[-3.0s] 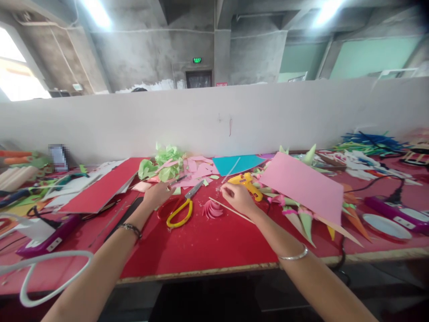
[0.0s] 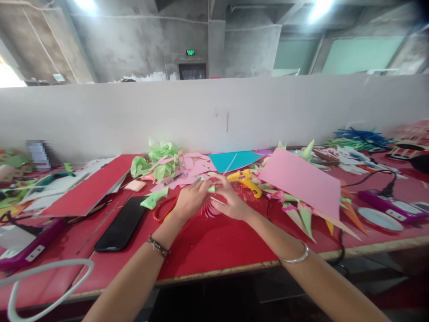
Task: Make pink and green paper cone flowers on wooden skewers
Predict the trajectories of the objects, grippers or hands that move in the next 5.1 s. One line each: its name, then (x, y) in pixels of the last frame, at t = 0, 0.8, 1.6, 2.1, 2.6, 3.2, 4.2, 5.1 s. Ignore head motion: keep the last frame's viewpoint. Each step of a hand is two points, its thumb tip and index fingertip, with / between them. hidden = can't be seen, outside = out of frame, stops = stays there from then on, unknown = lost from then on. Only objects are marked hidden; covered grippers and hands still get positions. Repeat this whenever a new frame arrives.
light green paper cone: (211, 190) (215, 198) (198, 191) (194, 184) stops
yellow hot glue gun: (245, 180) (245, 180) (245, 180) (243, 178) (240, 167) (224, 178) stops
left hand: (208, 194)/(210, 185) (214, 204)/(219, 192) (202, 194)/(198, 193) (195, 188)/(193, 185) (193, 186)/(192, 181) stops
right hand: (213, 202)/(205, 191) (210, 207)/(207, 203) (247, 170)/(249, 173) (244, 186)/(246, 179) (238, 176)/(241, 175) (220, 189)/(223, 185) (224, 188)/(223, 183) (228, 189)/(226, 186)

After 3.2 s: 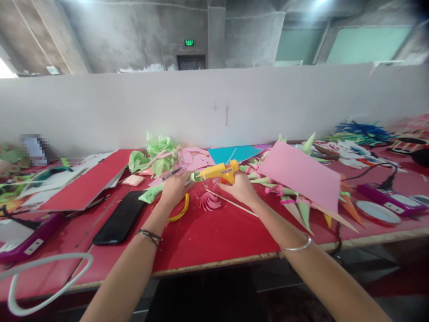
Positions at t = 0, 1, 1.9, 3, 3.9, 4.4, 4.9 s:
left hand: (193, 182)/(193, 174) (193, 182)/(193, 176) (191, 181)/(191, 175) (191, 182)/(189, 180) (192, 184)/(189, 183) stops
right hand: (218, 183)/(221, 179) (222, 182)/(221, 177) (226, 183)/(224, 180) (231, 181)/(228, 178) (232, 179)/(227, 172) (227, 178)/(227, 168) (229, 179)/(227, 168)

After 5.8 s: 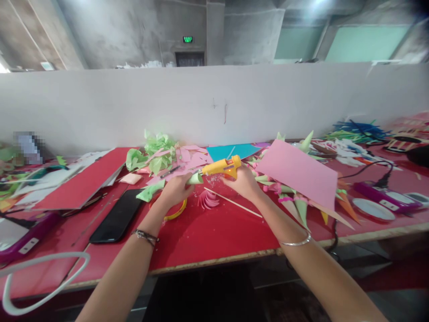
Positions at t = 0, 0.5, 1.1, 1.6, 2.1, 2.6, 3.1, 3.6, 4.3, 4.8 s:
light green paper cone: (194, 179) (194, 179) (194, 178) (193, 176) (191, 174) (192, 174) (192, 174) (194, 175) (193, 174) (190, 171)
left hand: (191, 186)/(191, 186) (192, 185)/(193, 187) (191, 185)/(191, 186) (190, 182)/(189, 183) (189, 180)/(188, 177) (188, 179)/(188, 176) (187, 179)/(188, 176) (188, 179)/(191, 176) (188, 178)/(189, 176) (185, 176)/(186, 173)

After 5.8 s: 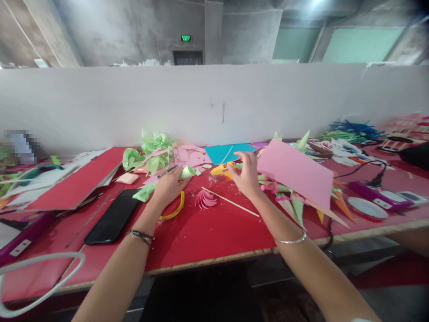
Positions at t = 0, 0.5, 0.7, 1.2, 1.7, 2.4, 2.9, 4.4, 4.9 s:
light green paper cone: (188, 172) (189, 172) (189, 172) (190, 172) (190, 172) (191, 173) (191, 173) (197, 192) hidden
left hand: (187, 178)/(184, 177) (188, 178)/(186, 175) (188, 178)/(186, 174) (188, 178)/(185, 175) (191, 178)/(186, 179) (191, 178)/(186, 179) (192, 179)/(187, 179) (213, 203)/(212, 183) (215, 201)/(207, 192)
right hand: (230, 165)/(232, 155) (203, 190)/(200, 190) (203, 189)/(201, 191) (204, 189)/(203, 192) (204, 189)/(203, 191) (206, 189)/(204, 190) (206, 190)/(205, 190) (211, 182)/(210, 183) (209, 184)/(210, 187)

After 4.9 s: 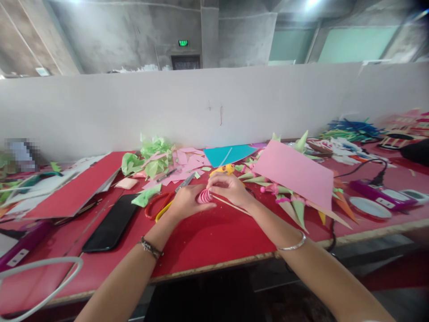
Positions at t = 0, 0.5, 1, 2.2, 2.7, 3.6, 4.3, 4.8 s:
pink fringed paper petal piece: (204, 196) (202, 189) (201, 189) (206, 185) (207, 187) (211, 183) stops
left hand: (215, 205)/(207, 195) (207, 194)/(204, 185) (205, 193)/(201, 183) (203, 192)/(203, 185) (205, 194)/(204, 188) (208, 191)/(209, 179) (206, 188)/(206, 180) (210, 191)/(208, 180)
right hand: (208, 188)/(209, 191) (202, 200)/(201, 179) (202, 196)/(200, 183) (204, 191)/(201, 182) (206, 190)/(200, 182) (207, 186)/(206, 183) (209, 182)/(208, 178) (208, 184)/(209, 179)

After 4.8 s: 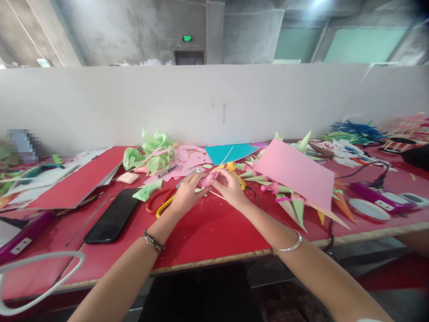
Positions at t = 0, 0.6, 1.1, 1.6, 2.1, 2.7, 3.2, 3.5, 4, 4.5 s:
left hand: (211, 188)/(209, 177) (209, 186)/(208, 171) (207, 185)/(210, 174) (208, 187)/(210, 174) (207, 186)/(208, 171) (208, 187)/(210, 168) (208, 188)/(211, 167) (206, 186)/(211, 168) (207, 185)/(208, 175) (208, 186)/(207, 175)

